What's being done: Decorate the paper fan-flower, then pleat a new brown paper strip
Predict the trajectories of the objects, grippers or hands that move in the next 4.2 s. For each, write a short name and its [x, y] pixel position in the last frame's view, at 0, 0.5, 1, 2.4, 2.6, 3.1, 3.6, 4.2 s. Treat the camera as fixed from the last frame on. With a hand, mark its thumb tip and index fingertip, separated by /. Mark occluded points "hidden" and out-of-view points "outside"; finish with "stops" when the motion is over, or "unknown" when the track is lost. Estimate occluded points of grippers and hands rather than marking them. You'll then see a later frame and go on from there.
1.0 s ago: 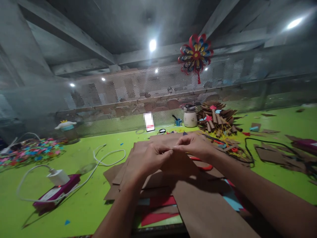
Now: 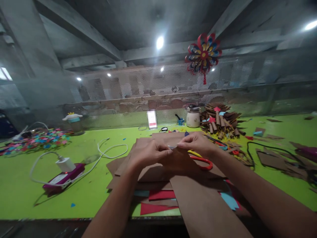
long brown paper strip: [196, 196] [196, 196] [195, 194] [202, 198] [202, 200] [185, 199] [182, 200] [190, 210]
left hand: [173, 153]/[169, 161] [173, 150]/[169, 158] [171, 149]/[168, 155] [176, 151]/[175, 151] [178, 150]/[177, 151] [178, 157]/[174, 160] [174, 152]/[169, 158] [169, 154]/[166, 156]
right hand: [178, 145]/[181, 152] [178, 147]/[177, 148] [182, 144]/[182, 147] [181, 149]/[180, 151] [179, 149]/[182, 154] [176, 158]/[181, 162] [175, 152]/[181, 158] [181, 154]/[186, 157]

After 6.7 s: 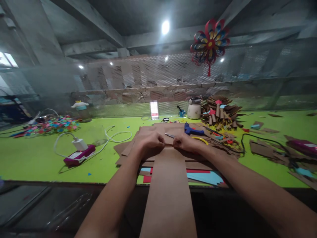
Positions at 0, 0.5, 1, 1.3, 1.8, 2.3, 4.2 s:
long brown paper strip: [169, 192] [172, 193] [179, 192] [178, 184] [178, 179] [178, 176] [184, 177]
left hand: [165, 146]/[165, 147] [165, 145]/[164, 148] [169, 141]/[166, 146] [169, 138]/[166, 145] [170, 139]/[170, 143] [172, 137]/[172, 139] unknown
right hand: [176, 146]/[174, 148] [177, 145]/[174, 147] [176, 144]/[176, 145] [175, 140]/[172, 140] [173, 139]/[171, 139] [173, 136]/[173, 139] [175, 136]/[177, 141]

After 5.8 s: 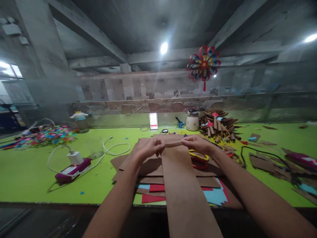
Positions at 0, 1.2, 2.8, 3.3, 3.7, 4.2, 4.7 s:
long brown paper strip: [183, 190] [200, 183] [183, 204] [196, 204] [194, 198] [192, 195] [192, 194]
left hand: [166, 146]/[163, 150] [170, 145]/[170, 144] [171, 156]/[171, 157] unknown
right hand: [183, 142]/[181, 147] [184, 139]/[181, 141] [177, 155]/[173, 156] [176, 152]/[170, 156] [177, 154]/[171, 157] [177, 151]/[172, 152] [177, 150]/[179, 155]

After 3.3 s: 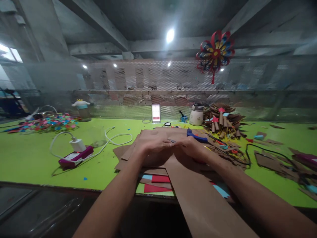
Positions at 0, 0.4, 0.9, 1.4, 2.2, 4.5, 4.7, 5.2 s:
long brown paper strip: [197, 196] [196, 190] [194, 187] [194, 186] [192, 179] [192, 180] [194, 182] [192, 186]
right hand: [179, 145]/[173, 148] [180, 147]/[173, 149] [180, 144]/[175, 144] [181, 143]/[182, 148] [183, 144]/[177, 142] [184, 142]/[188, 146] [185, 140]/[188, 145] [187, 140]/[188, 146]

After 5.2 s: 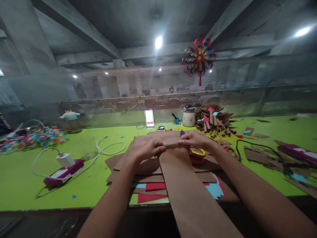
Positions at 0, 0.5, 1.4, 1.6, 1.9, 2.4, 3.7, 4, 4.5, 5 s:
long brown paper strip: [187, 190] [186, 192] [183, 193] [182, 193] [180, 192] [180, 189] [172, 189] [166, 190] [166, 192] [168, 190]
left hand: [167, 149]/[165, 154] [164, 149]/[164, 153] [167, 153]/[169, 157] [166, 152]/[167, 155] [162, 149]/[158, 154] [162, 144]/[157, 152] [156, 135]/[162, 141] [165, 146]/[162, 150] [159, 149]/[163, 147] [165, 145]/[160, 153]
right hand: [179, 144]/[181, 149] [178, 144]/[181, 148] [175, 149]/[180, 154] [177, 146]/[183, 151] [179, 143]/[185, 148] [182, 133]/[182, 139] [173, 143]/[174, 145] [167, 148]/[170, 149] [172, 146]/[169, 145] [171, 146]/[165, 147]

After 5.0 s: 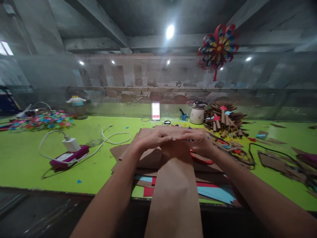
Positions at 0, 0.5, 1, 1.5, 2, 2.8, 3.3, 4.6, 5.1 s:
long brown paper strip: [176, 186] [180, 184] [177, 179] [177, 176] [178, 176] [186, 178] [186, 178] [205, 178] [197, 150]
left hand: [174, 139]/[168, 147] [176, 141]/[176, 146] [176, 138]/[178, 140] [174, 137]/[179, 137] [176, 136]/[177, 140] [173, 137]/[169, 142] [167, 138]/[165, 144] [179, 138]/[183, 142] [180, 143]/[181, 149]
right hand: [182, 141]/[175, 141] [184, 140]/[176, 137] [179, 137]/[178, 140] [181, 136]/[179, 136] [182, 137]/[178, 137] [183, 134]/[181, 136] [186, 132]/[183, 138] [185, 133]/[178, 131] unknown

